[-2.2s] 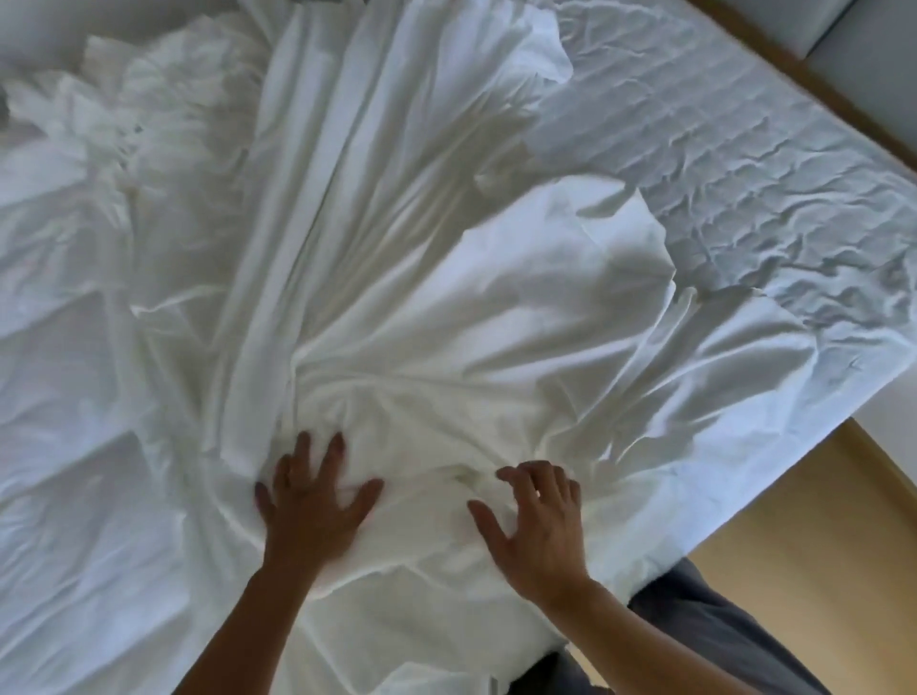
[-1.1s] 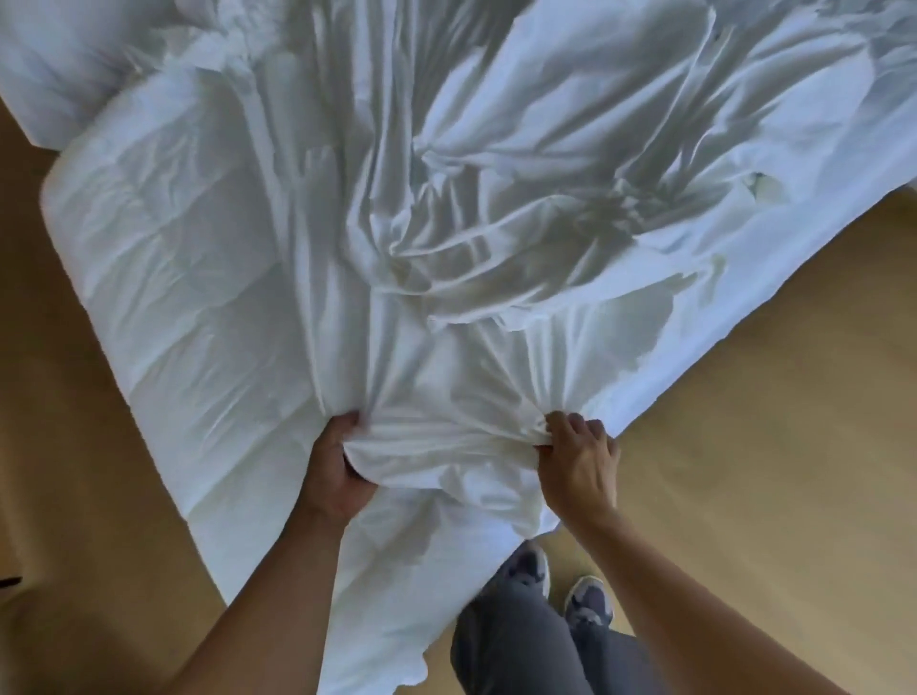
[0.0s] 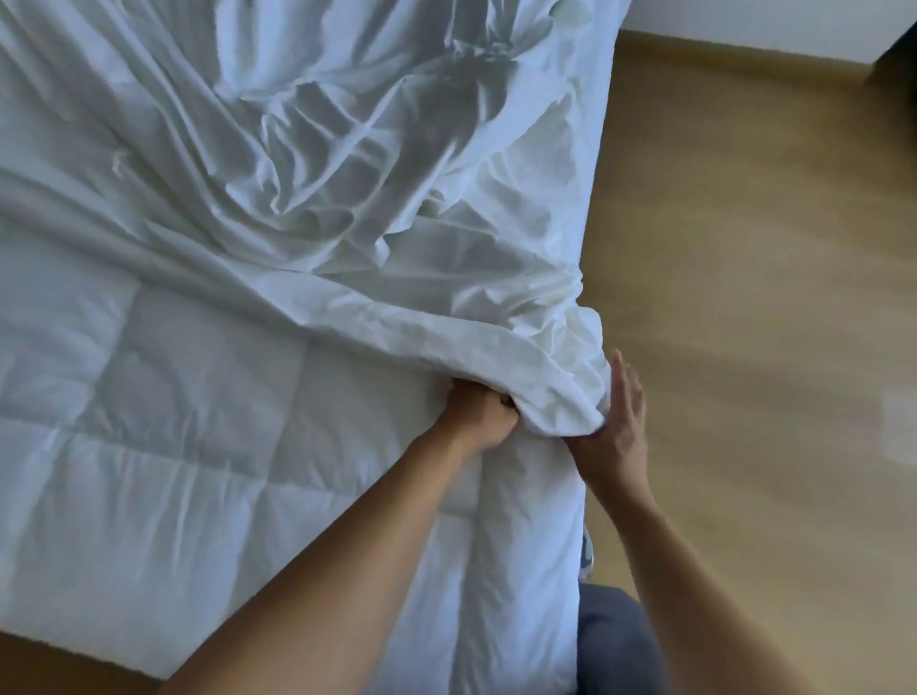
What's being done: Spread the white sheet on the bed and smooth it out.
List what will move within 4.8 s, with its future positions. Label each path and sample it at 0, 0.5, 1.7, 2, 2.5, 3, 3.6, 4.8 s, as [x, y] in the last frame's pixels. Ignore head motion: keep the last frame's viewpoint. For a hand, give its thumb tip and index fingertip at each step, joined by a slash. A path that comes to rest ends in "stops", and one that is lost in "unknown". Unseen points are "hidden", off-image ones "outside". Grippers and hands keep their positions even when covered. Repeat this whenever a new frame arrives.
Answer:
white sheet (duvet cover): [351, 179] [349, 161] [354, 177] [348, 178] [322, 191] [339, 204] [266, 230] [106, 259]
white quilted duvet: [244, 473] [276, 453] [253, 456] [248, 450] [240, 471] [258, 475] [134, 468] [134, 468]
left hand: [516, 395]/[509, 348] [527, 384]/[517, 368] [460, 324]/[460, 319] [418, 310]/[421, 306] [448, 383]/[436, 364] [457, 432]/[466, 430] [350, 456]/[368, 448] outside
right hand: [556, 411]/[605, 361] [650, 299]/[688, 296] [553, 330]/[538, 330] [520, 421]/[539, 444] [500, 496]/[507, 488] [543, 494]/[548, 498] [463, 575]/[499, 532] [42, 577]/[82, 546]

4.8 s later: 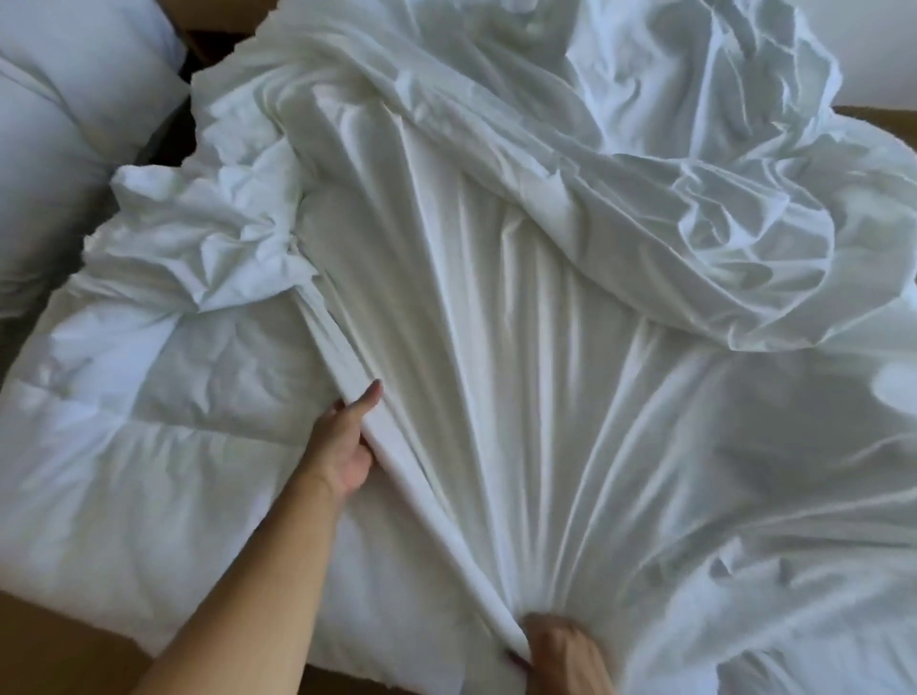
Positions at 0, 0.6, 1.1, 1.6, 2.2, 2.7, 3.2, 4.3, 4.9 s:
white sheet (duvet cover): [587, 294] [502, 303] [346, 292] [249, 251] [176, 223] [172, 222] [127, 199] [235, 146] [218, 129]
white quilted duvet: [229, 487] [229, 487] [229, 487] [229, 487] [229, 487] [229, 487] [229, 487] [93, 380] [61, 344]
left hand: [389, 393]/[388, 393] [299, 495]/[300, 493] [125, 338]/[121, 279] [94, 335]/[91, 334] [14, 368]/[19, 328] [39, 351]/[48, 324] outside [83, 258]/[96, 262] [8, 222]/[31, 239]
right hand: [500, 628]/[506, 594] [361, 545]/[360, 473] [216, 530]/[269, 485] [121, 304]/[140, 305] [19, 345]/[88, 337] [30, 359]/[45, 331] [34, 304]/[37, 284] [134, 207]/[156, 214] [172, 241]/[192, 217]

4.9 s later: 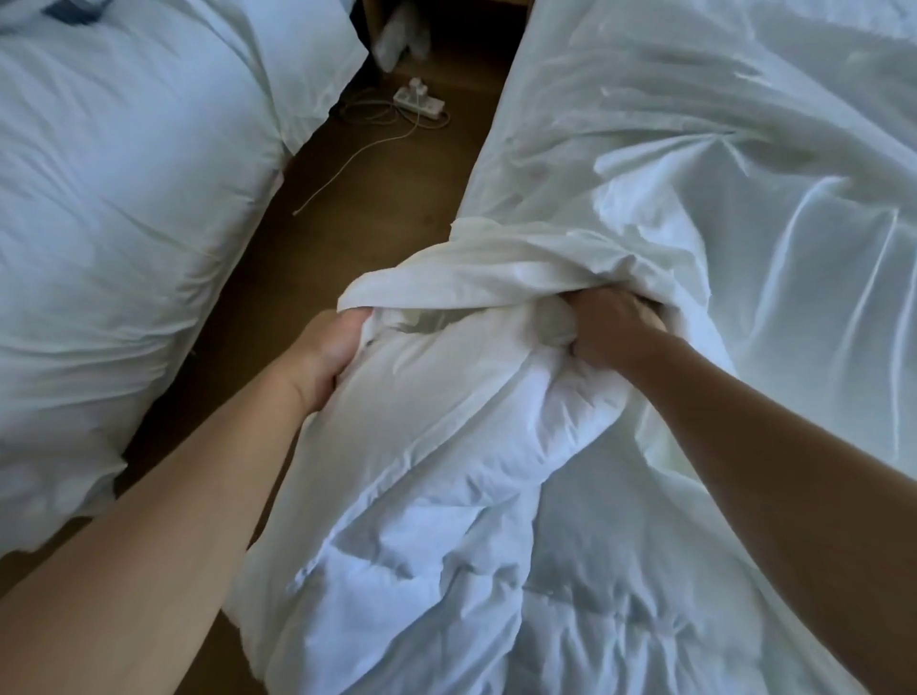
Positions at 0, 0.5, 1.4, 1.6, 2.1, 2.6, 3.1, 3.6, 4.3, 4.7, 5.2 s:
white sheet (duvet cover): [709, 215] [733, 190] [760, 221] [768, 218] [757, 219] [743, 222] [734, 262] [729, 279] [707, 269] [716, 310] [698, 317]
white quilted duvet: [494, 509] [570, 491] [628, 464] [592, 469] [561, 494] [563, 492] [549, 554] [533, 558] [484, 565] [512, 611] [483, 610]
left hand: [381, 302]/[390, 319] [473, 258]/[453, 254] [617, 242]/[600, 263] [573, 259]/[572, 251] [522, 302]/[510, 322] [529, 308]/[508, 322] [504, 333]/[508, 341] [486, 374]/[488, 392] [492, 355]/[489, 374] [458, 382]/[460, 390] [456, 388]/[473, 387]
right hand: [565, 341]/[567, 300] [652, 233]/[640, 185] [656, 276]/[651, 269] [633, 303]/[630, 292] [566, 308]/[608, 303] [598, 271]/[607, 282] [559, 356]/[565, 346] [519, 362]/[544, 362] [618, 367]/[625, 333] [508, 415]/[529, 408] [543, 444]/[552, 420]

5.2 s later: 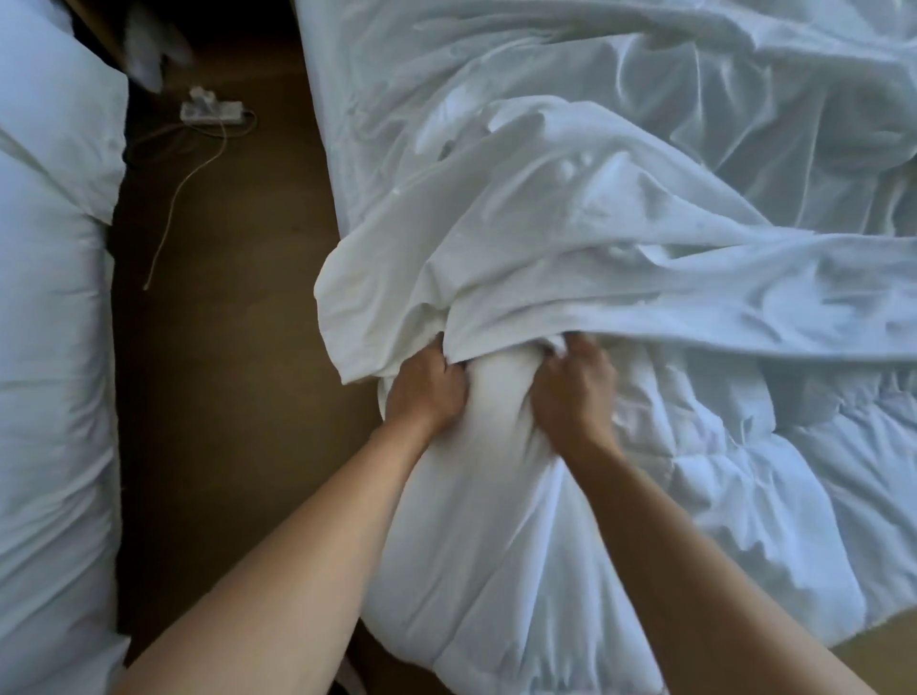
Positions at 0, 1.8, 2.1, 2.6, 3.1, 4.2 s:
white sheet (duvet cover): [616, 186] [630, 155] [657, 154] [677, 150] [655, 99] outside
white quilted duvet: [587, 516] [626, 545] [671, 557] [714, 568] hidden hidden
left hand: [452, 355]/[461, 347] [470, 447]/[474, 438] [462, 459]/[463, 452] [448, 334]/[483, 258] [439, 94]/[441, 101] outside
right hand: [557, 357]/[549, 335] [506, 391]/[501, 371] [562, 437]/[554, 465] [552, 516]/[571, 545] [487, 202]/[530, 170] outside/[429, 4]

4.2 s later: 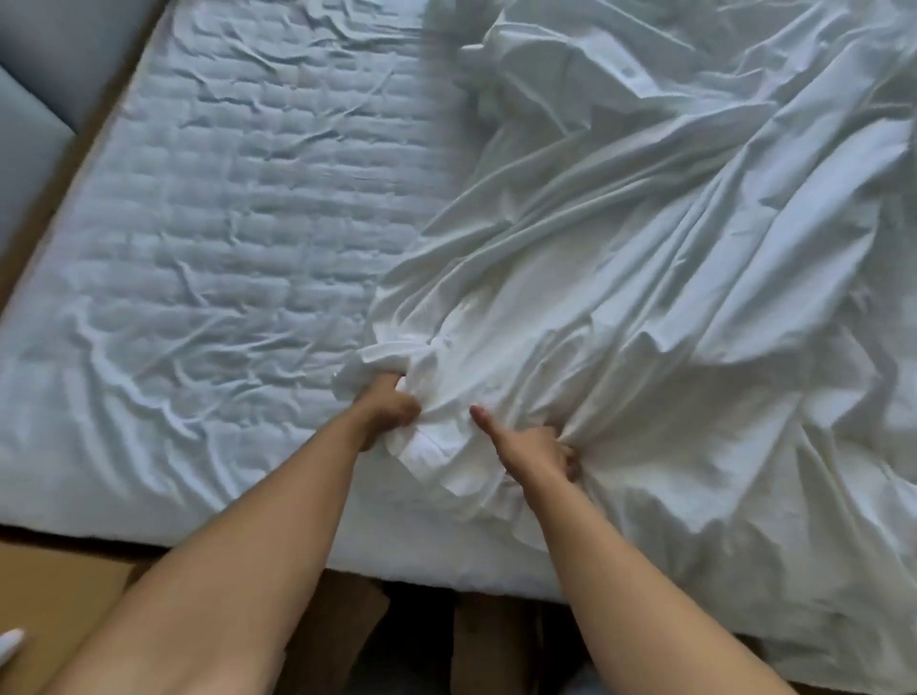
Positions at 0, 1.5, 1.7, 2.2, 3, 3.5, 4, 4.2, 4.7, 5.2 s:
white sheet (duvet cover): [673, 287] [310, 244] [373, 263] [410, 281] [605, 331] [669, 343] [793, 333] [835, 331] outside outside
left hand: [418, 413]/[424, 391] outside outside [228, 429]/[240, 375] [545, 485]/[550, 431] [552, 493]/[548, 464] [897, 592]/[903, 491] [901, 587]/[911, 486] [891, 534]/[903, 476] outside
right hand: [474, 406]/[547, 443] [105, 369]/[141, 375] [161, 409]/[255, 392] [417, 424]/[452, 441] [719, 519]/[721, 516] outside outside outside outside outside

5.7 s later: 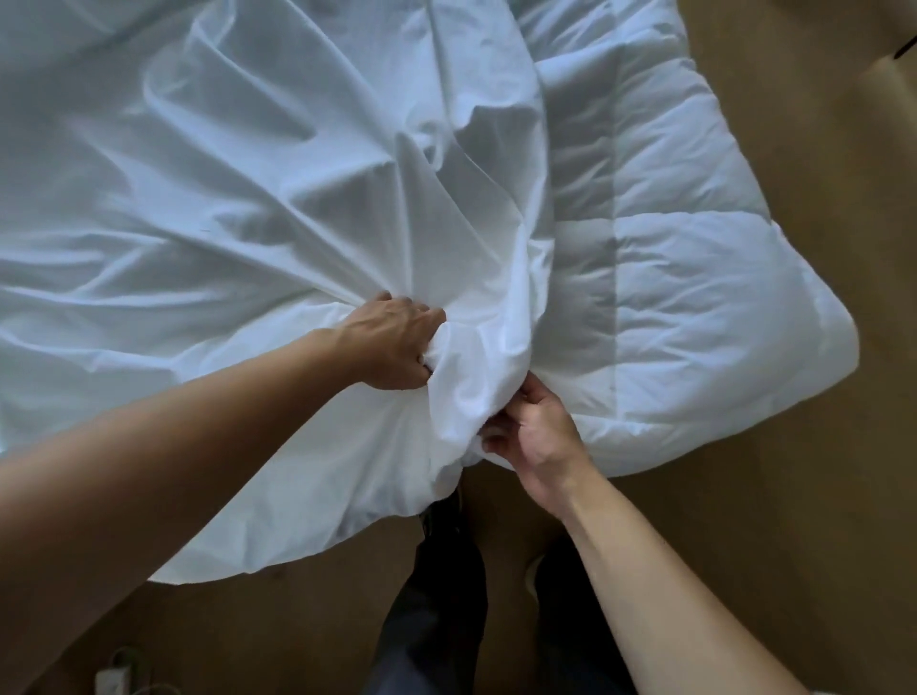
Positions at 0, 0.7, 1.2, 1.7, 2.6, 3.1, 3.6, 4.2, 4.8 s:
white sheet (duvet cover): [265, 229] [299, 203] [316, 245] [336, 197] [397, 194] [360, 39] outside outside outside
white quilted duvet: [673, 272] [673, 272] [659, 205] [648, 169] [623, 110] [604, 88] stops
left hand: [426, 358]/[425, 340] [476, 357]/[468, 277] [532, 332]/[520, 306] [507, 367]/[480, 378] [656, 231]/[594, 268] [487, 80]/[476, 75] outside outside outside
right hand: [489, 393]/[473, 371] [571, 322]/[556, 341] [579, 395]/[596, 334] [606, 333]/[582, 327] [665, 221]/[627, 213] [563, 34]/[567, 44] outside outside outside

